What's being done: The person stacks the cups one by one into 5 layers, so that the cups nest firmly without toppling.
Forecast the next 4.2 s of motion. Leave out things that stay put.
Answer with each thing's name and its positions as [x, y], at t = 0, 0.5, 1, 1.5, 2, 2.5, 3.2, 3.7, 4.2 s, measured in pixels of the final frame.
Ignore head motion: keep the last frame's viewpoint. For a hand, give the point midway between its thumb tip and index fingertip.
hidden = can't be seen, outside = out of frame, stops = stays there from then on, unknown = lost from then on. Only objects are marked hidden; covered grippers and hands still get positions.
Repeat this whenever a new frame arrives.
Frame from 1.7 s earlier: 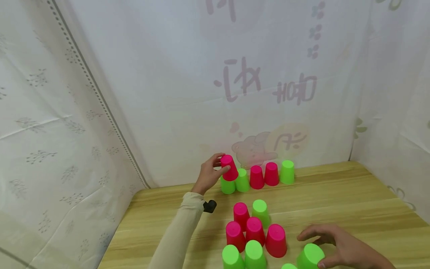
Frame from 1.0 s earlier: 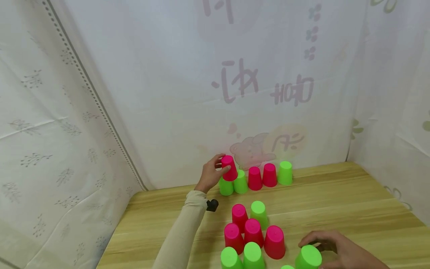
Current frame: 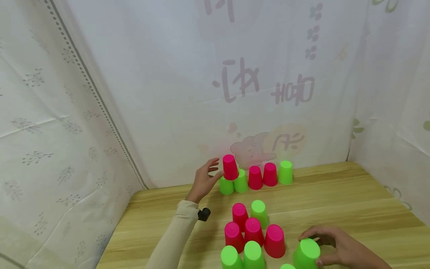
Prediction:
green plastic cup: [306, 254] [299, 240] [287, 221] [277, 209] [269, 196] [263, 185] [252, 170] [249, 165] [247, 164]
left hand: [216, 166] [217, 182] [226, 203] [229, 220] [233, 233] [232, 234] [231, 234] stops
right hand: [304, 249] [298, 231] [285, 211] [276, 200] [268, 189] [260, 177] [247, 163] [244, 158] [242, 157]

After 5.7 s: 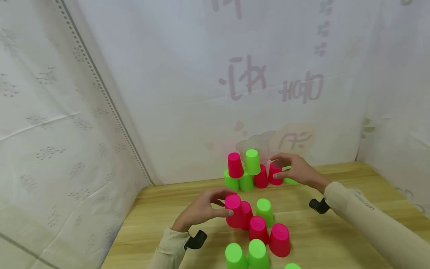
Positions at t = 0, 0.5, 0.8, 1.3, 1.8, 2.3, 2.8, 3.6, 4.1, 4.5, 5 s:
pink plastic cup: [234, 211] [242, 194] [250, 183] [263, 170] [270, 160] stops
left hand: [231, 205] [238, 188] [245, 176] [259, 163] [266, 152] [266, 150] [265, 151] [263, 150] [258, 151] [250, 164] [236, 204]
right hand: [267, 169] [275, 204] [274, 224] [277, 227] [278, 225] [279, 226] [280, 228] [279, 231] [274, 234] [273, 234] [274, 227]

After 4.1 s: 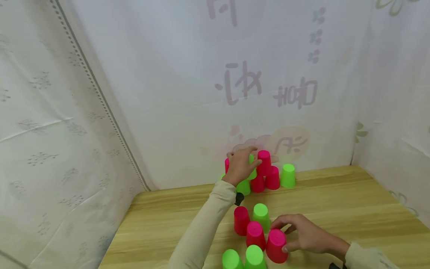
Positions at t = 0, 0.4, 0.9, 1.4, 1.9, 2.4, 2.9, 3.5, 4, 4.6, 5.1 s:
pink plastic cup: [277, 246] [277, 246] [277, 240] [280, 227] [283, 203] [283, 180] [283, 165] [281, 162] stops
green plastic cup: [232, 260] [232, 260] [232, 260] [232, 260] [232, 260] [231, 262] [232, 262] [231, 262] [228, 260] [225, 247] [223, 224]
left hand: [255, 155] [246, 168] [233, 209] [226, 240] [230, 259] [229, 262] [230, 263] [228, 265] [226, 261] [220, 244] [219, 219]
right hand: [271, 239] [270, 239] [271, 232] [276, 219] [278, 197] [277, 174] [278, 158] [276, 154] [275, 154] [275, 153] [283, 152]

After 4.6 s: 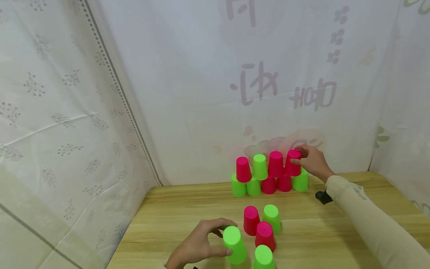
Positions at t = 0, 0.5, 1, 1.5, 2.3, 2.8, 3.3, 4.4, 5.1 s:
green plastic cup: [234, 244] [234, 222] [237, 202] [241, 181] [248, 155] [251, 150] stops
green plastic cup: hidden hidden hidden hidden hidden hidden hidden outside [295, 261]
left hand: [230, 241] [230, 216] [234, 196] [235, 173] [243, 147] [245, 143] [245, 143] [234, 149] [240, 182]
right hand: [288, 154] [297, 154] [306, 162] [292, 210] outside outside outside outside [291, 258]

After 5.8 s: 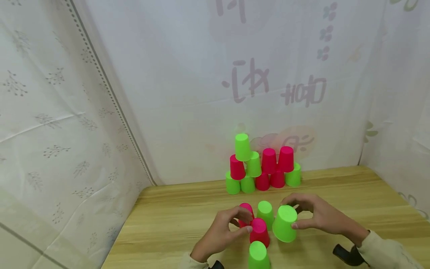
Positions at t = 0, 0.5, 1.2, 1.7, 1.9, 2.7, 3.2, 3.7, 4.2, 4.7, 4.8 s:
green plastic cup: [285, 223] [279, 204] [269, 176] [269, 157] [267, 149] [262, 144] [262, 144] [262, 143] stops
green plastic cup: [259, 256] [259, 256] [259, 256] [259, 256] [259, 256] [260, 257] [260, 258] [261, 258] [260, 251] [256, 209] [257, 200]
left hand: [247, 225] [253, 244] [257, 256] [256, 257] [257, 256] [260, 261] [260, 262] [261, 261] [258, 250] [252, 205] [253, 194]
right hand: [282, 217] [275, 194] [264, 167] [260, 149] [257, 143] [254, 136] [254, 136] [257, 135] [270, 136] [275, 163] [276, 170]

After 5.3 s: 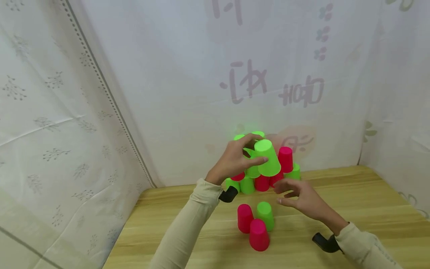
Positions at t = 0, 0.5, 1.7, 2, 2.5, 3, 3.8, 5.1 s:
green plastic cup: [267, 158] [276, 141] stops
green plastic cup: [265, 215] [265, 215] [265, 215] [265, 215] [265, 215] [265, 215] [261, 216] [261, 192]
left hand: [262, 151] [272, 135] [273, 135] [270, 135] [266, 132] [244, 136] [237, 198] [255, 230]
right hand: [270, 195] [266, 200] [269, 207] [269, 207] [267, 206] [262, 207] [256, 210] [257, 185]

